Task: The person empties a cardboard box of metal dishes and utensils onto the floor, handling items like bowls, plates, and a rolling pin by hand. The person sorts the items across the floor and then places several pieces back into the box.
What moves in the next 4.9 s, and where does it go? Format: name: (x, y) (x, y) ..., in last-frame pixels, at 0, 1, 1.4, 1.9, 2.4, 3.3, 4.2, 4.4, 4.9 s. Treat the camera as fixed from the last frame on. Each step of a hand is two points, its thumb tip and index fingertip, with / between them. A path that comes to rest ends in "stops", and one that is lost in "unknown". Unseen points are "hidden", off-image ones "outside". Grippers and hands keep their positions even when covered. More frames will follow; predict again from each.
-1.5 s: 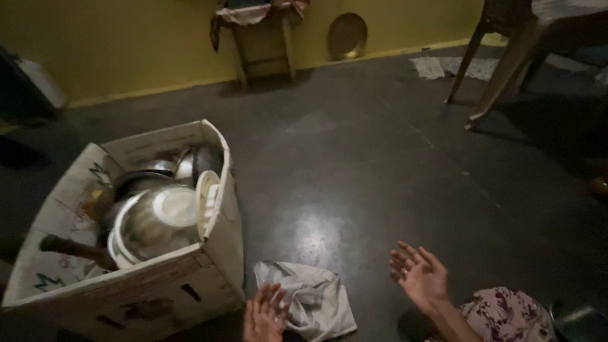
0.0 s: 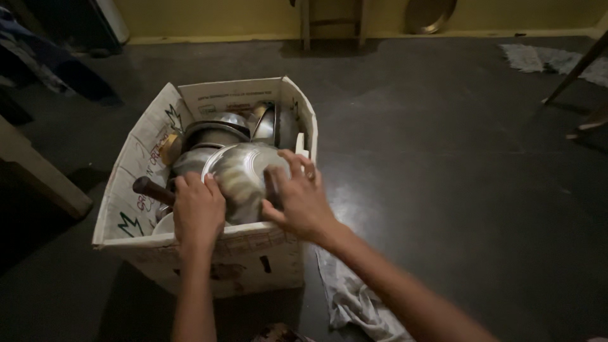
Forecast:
fluted steel bowl: (249, 182) (238, 178) (267, 199) (426, 210) (595, 272) (594, 288) stops
left hand: (209, 175)/(200, 182) (161, 172)/(180, 167) (203, 170)/(223, 182) (371, 213)/(366, 198) (502, 316)/(508, 291) (499, 322)/(506, 298) (492, 319)/(488, 335) (421, 280)/(426, 295) (357, 263)/(371, 241)
right hand: (266, 206)/(274, 172) (291, 173)/(322, 145) (320, 196)/(308, 176) (490, 227)/(476, 201) (586, 290)/(575, 267) (568, 296)/(562, 279) (470, 274)/(468, 262) (455, 295)/(440, 274) (410, 272)/(394, 250)

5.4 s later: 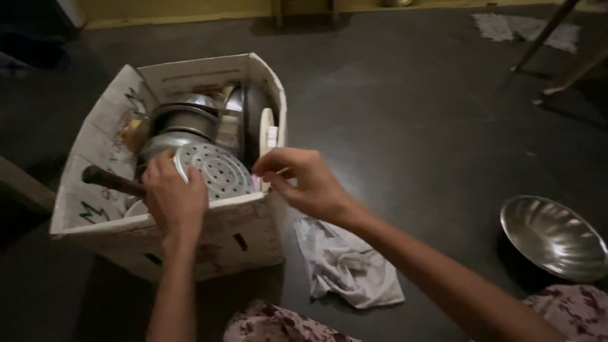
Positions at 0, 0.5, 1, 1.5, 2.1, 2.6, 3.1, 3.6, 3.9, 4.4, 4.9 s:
white perforated steamer basket: (209, 173) (202, 170) (192, 143) (198, 112) (425, 149) (464, 185) (459, 179) (482, 182) (476, 181) stops
left hand: (192, 166)/(181, 152) (155, 153)/(170, 163) (190, 148)/(146, 152) (150, 150)/(149, 142) (352, 189)/(349, 158) (424, 238)/(429, 228) (426, 232)/(422, 222) (415, 235)/(416, 229) (425, 250)/(423, 221) (328, 200)/(327, 187) (214, 188)/(206, 178)
right hand: (269, 174)/(259, 167) (195, 212)/(226, 163) (202, 203)/(238, 138) (236, 150)/(230, 130) (496, 177)/(473, 146) (481, 220)/(471, 207) (478, 214)/(465, 193) (484, 214)/(479, 194) (471, 215)/(464, 187) (393, 213)/(389, 191) (237, 187)/(220, 179)

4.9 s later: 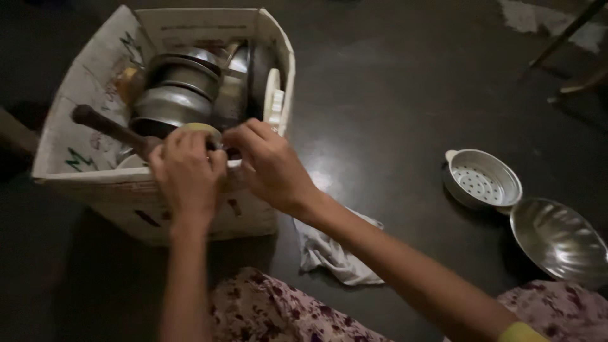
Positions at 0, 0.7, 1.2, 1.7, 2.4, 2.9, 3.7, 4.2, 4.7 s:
steel jug: (201, 136) (204, 133) (191, 129) (190, 102) (347, 48) (498, 131) (469, 177) (458, 182) (454, 182)
wooden rolling pin: (128, 138) (128, 138) (128, 138) (183, 71) (375, 23) (546, 78) (470, 159) (442, 154) (507, 127)
left hand: (219, 151)/(212, 140) (213, 149)/(208, 142) (169, 138)/(135, 126) (180, 105)/(125, 90) outside (481, 79)/(472, 70) (430, 167)/(428, 150) stops
right hand: (245, 153)/(227, 142) (209, 165)/(201, 161) (195, 157)/(194, 156) (202, 136)/(194, 135) (341, 106)/(353, 94) (498, 142)/(507, 133) (472, 201)/(488, 185) (445, 183)/(457, 169) (482, 149)/(496, 130)

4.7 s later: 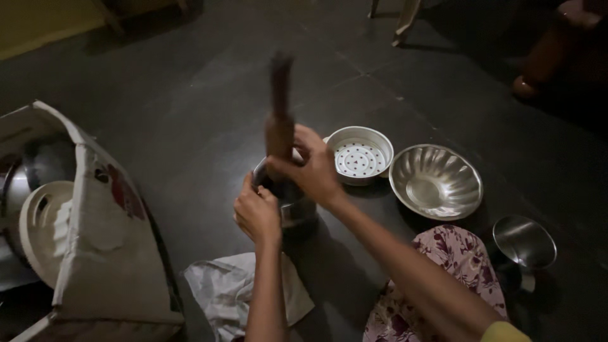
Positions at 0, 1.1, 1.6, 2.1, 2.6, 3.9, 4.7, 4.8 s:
steel jug: (287, 193) (297, 174) (302, 173) (328, 145) (331, 149) (299, 167) stops
wooden rolling pin: (279, 133) (358, 195) (374, 190) (395, 207) (384, 203) stops
oval cream plastic tray: (46, 228) (46, 228) (46, 228) (46, 228) (46, 228) (46, 228) outside outside
left hand: (262, 186)/(252, 171) (273, 179)/(261, 165) (276, 177)/(267, 166) (304, 148)/(295, 139) (299, 142)/(282, 148) (53, 271)/(1, 279) outside outside
right hand: (268, 166)/(277, 137) (354, 206)/(363, 185) (376, 200)/(384, 185) (367, 199)/(368, 181) (363, 179)/(363, 159) outside (4, 255)/outside outside

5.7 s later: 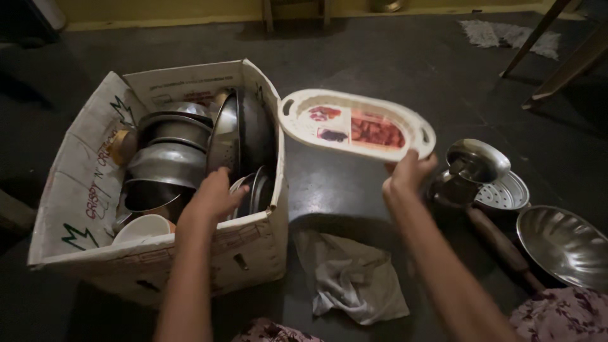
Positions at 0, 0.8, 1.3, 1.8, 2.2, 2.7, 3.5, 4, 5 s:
oval cream plastic tray: (356, 125) (342, 173) (326, 143) stops
stack of metal plates: (259, 190) (259, 190) (260, 181) (237, 160) (221, 152) (273, 159) (347, 187) (337, 179) (313, 154)
round metal plate: (241, 194) (241, 194) (249, 181) (224, 143) (191, 113) (236, 116) (259, 144) (269, 145) (343, 172)
left hand: (245, 183)/(226, 170) (258, 192)/(242, 164) (254, 205)/(245, 184) (187, 129)/(186, 139) (129, 146)/(154, 150) (189, 140)/(206, 139) (209, 140)/(226, 149) (218, 137)/(237, 152) (231, 186)/(233, 184)
right hand: (411, 152)/(426, 150) (370, 201)/(372, 197) (351, 184)/(351, 188) (296, 158)/(295, 144) (283, 139)/(283, 131) (307, 137)/(314, 119) (374, 184)/(373, 190) (347, 170)/(356, 165) (365, 188)/(361, 195)

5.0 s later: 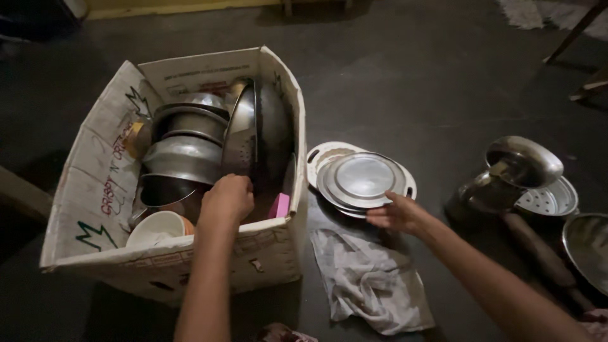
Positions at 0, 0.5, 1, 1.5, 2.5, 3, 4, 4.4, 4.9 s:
round metal plate: (365, 178) (346, 155) stops
red-handled knife: hidden hidden hidden hidden (239, 98) (374, 83) (426, 174) stops
left hand: (246, 192)/(248, 189) (242, 199)/(239, 194) (244, 190)/(230, 171) (239, 147)/(209, 125) (198, 105)/(210, 115) (142, 100)/(201, 108) (239, 148)/(225, 139) (239, 158)/(225, 157) (233, 164)/(225, 154)
right hand: (388, 194)/(383, 200) (361, 195)/(361, 189) (303, 109)/(301, 99) (269, 181)/(265, 152) (243, 139)/(278, 66) (341, 107)/(336, 115) (333, 136)/(335, 119) (262, 187)/(267, 170) (254, 195)/(276, 178)

